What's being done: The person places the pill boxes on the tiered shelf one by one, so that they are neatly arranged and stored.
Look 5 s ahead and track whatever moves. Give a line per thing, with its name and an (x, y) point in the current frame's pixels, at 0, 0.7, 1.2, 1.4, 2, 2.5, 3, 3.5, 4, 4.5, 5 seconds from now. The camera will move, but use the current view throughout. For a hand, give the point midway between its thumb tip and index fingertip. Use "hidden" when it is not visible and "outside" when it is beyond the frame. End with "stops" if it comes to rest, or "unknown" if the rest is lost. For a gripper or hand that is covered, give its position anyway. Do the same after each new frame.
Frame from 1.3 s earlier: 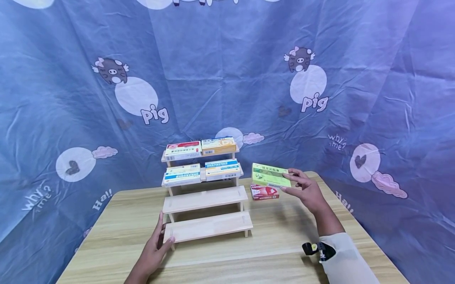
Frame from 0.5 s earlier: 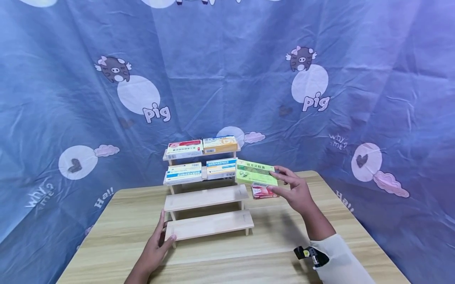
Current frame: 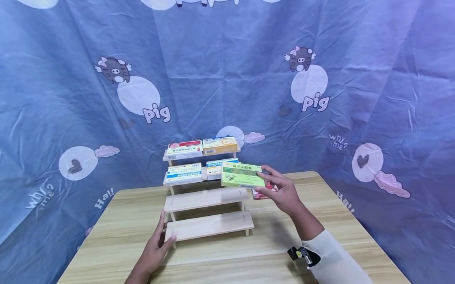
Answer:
green pill box: (242, 174) (219, 189) (207, 194) (202, 200) (190, 201) (185, 199) stops
right hand: (263, 183) (237, 193) (225, 198) (219, 203) (206, 205) (198, 204) (198, 203) (198, 203) (198, 203) (203, 205) (215, 208)

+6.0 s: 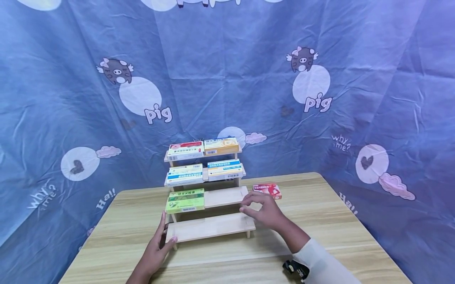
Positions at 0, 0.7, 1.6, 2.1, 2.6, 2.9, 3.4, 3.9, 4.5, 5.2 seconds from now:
red pill box: (267, 190) (267, 190) (267, 190) (267, 191) (267, 190) (267, 191) (267, 191) (267, 191) (268, 187) (272, 180)
right hand: (244, 210) (263, 196) (278, 189) (279, 192) (280, 192) (280, 192) (278, 193) (279, 192) (281, 189) (284, 184)

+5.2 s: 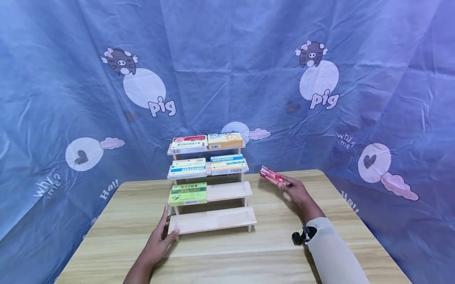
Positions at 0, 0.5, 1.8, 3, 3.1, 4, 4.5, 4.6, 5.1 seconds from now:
red pill box: (274, 177) (278, 174) (272, 159) (246, 169) (244, 171) (235, 186) stops
right hand: (286, 181) (289, 178) (285, 165) (260, 174) (259, 175) (250, 189) (249, 191) stops

